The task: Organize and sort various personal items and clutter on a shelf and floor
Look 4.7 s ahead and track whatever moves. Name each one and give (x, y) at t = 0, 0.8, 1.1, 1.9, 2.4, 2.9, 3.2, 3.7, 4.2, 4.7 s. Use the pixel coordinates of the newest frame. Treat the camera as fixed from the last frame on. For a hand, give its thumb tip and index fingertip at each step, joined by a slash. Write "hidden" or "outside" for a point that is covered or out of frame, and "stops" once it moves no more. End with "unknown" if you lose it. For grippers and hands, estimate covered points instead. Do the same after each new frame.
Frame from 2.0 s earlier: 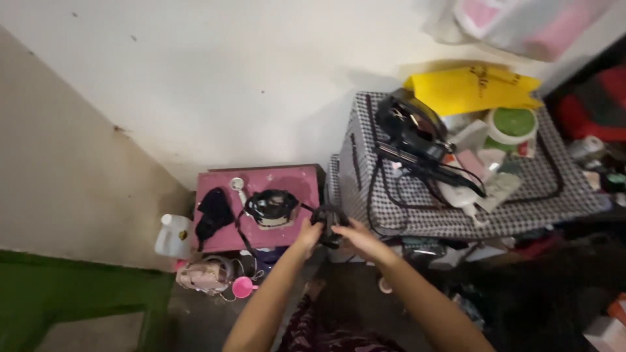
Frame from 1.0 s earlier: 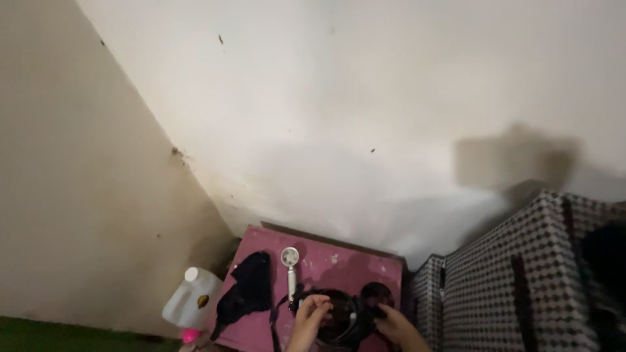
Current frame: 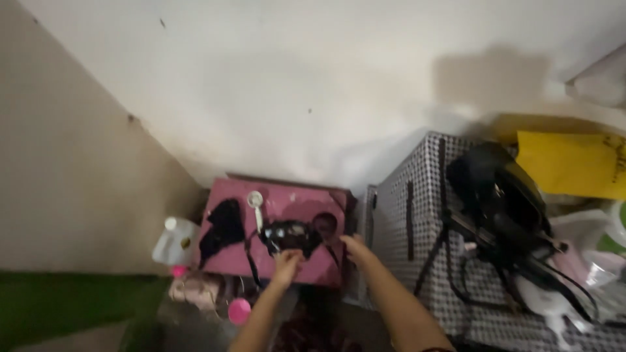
black hair straightener: (499, 254) (499, 254) (499, 254) (499, 254) (513, 172) (489, 191) (457, 212) (365, 283) (282, 302) (276, 279)
left hand: (299, 253)/(301, 250) (344, 242)/(346, 242) (386, 225)/(386, 222) (405, 226)/(406, 227) (402, 219)/(402, 221) (382, 196)/(396, 199) (403, 209)/(408, 211) (352, 249)/(353, 236) (285, 291)/(287, 290) (270, 279)/(283, 282)
right hand: (340, 236)/(353, 233) (356, 239)/(359, 233) (423, 225)/(406, 225) (500, 206)/(511, 189) (480, 222)/(492, 209) (453, 236)/(467, 226) (436, 247)/(451, 237) (382, 291)/(392, 273) (317, 317)/(324, 301) (293, 299)/(305, 280)

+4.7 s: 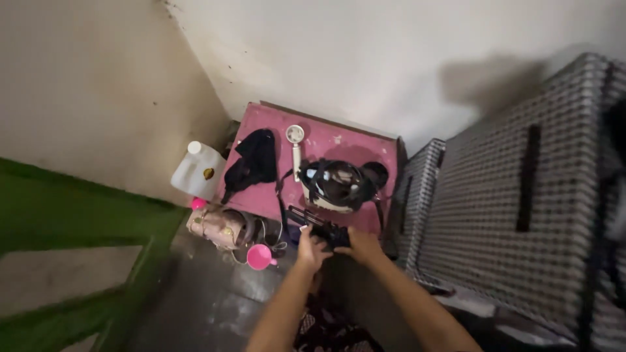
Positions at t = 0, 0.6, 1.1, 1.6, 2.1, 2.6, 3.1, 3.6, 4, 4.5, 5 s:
black hair straightener: (323, 229) (311, 218) (311, 222) (321, 255) stops
left hand: (309, 225)/(319, 229) (299, 212)/(311, 211) (294, 206)/(306, 208) (368, 189)/(365, 180) (604, 272)/(591, 247) (608, 328)/(595, 306) (480, 308)/(477, 293) (457, 302)/(458, 293) (444, 305)/(447, 296) (463, 319)/(464, 305) unknown
right hand: (336, 251)/(349, 233) (320, 236)/(333, 219) (327, 228)/(342, 207) (380, 226)/(411, 196) (618, 320)/outside outside outside outside outside outside unknown

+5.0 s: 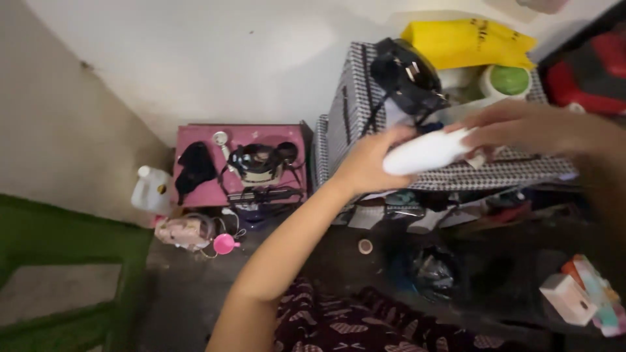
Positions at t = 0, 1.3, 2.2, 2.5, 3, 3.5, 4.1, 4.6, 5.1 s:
white pump lotion bottle: (427, 153) (352, 63) outside outside outside outside outside outside outside
left hand: (415, 174)/(405, 121) (362, 82)/(355, 48) outside outside outside outside outside outside (427, 86)/(437, 58)
right hand: (461, 140)/(449, 132) (343, 94)/(370, 41) outside outside outside outside outside outside (476, 78)/(511, 67)

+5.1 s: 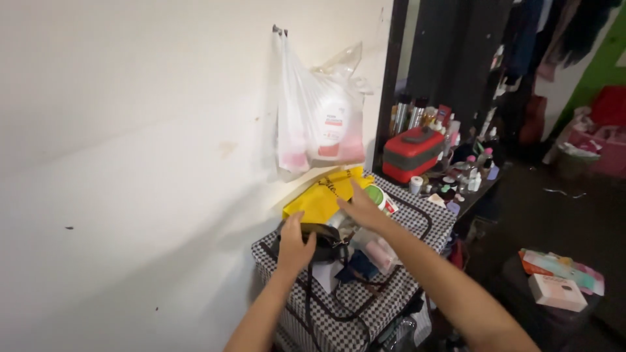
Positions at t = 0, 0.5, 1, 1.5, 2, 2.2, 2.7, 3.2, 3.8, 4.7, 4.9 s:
black leather handbag: (318, 242) (318, 242) (301, 253) (297, 256) (288, 266) (281, 266) (233, 264) (224, 304) outside outside outside
left hand: (313, 234)/(302, 212) (315, 290)/(306, 268) (285, 297)/(273, 278) (290, 286)/(274, 275) (311, 331)/(287, 309) (330, 334)/(303, 291) (376, 340)/(375, 329) outside outside outside outside
right hand: (339, 201)/(353, 179) (329, 269)/(332, 242) (325, 279)/(318, 240) (320, 272)/(313, 251) (308, 262)/(306, 248) (306, 262)/(304, 245) (281, 271)/(273, 241) (255, 296)/(245, 273) outside outside outside

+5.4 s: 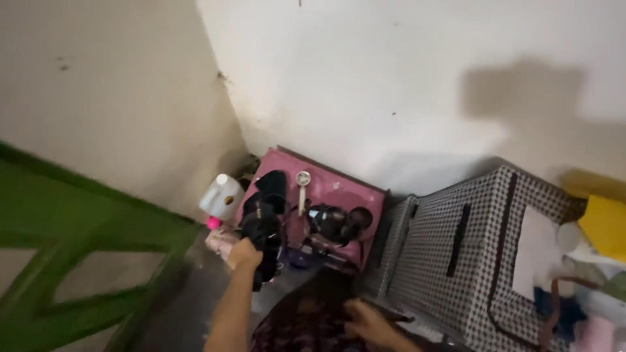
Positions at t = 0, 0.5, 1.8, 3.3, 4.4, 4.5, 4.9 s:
black leather handbag: (262, 235) (257, 194) hidden hidden hidden hidden hidden
clear pouch with pink item: (601, 330) (601, 330) (618, 324) outside outside outside outside
left hand: (256, 250)/(250, 244) (254, 207)/(241, 198) (567, 324)/(597, 303) outside outside outside outside
right hand: (347, 324)/(345, 305) (345, 335)/(343, 332) (594, 331)/outside outside outside outside outside

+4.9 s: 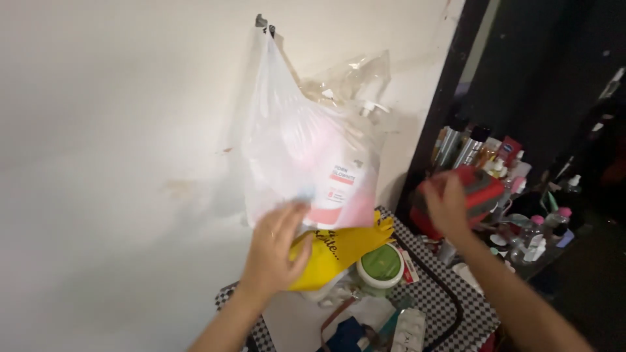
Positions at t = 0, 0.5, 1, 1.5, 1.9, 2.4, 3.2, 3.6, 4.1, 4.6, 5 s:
white tub with green lid: (380, 265) (371, 252) (370, 278) outside outside outside outside outside outside outside outside
left hand: (309, 234)/(305, 203) (323, 321)/(319, 290) outside/(328, 317) outside/(320, 336) outside outside outside outside outside outside outside
right hand: (426, 185)/(437, 179) (355, 277)/(384, 229) (362, 306)/(382, 249) outside/(349, 316) outside outside outside outside outside outside outside

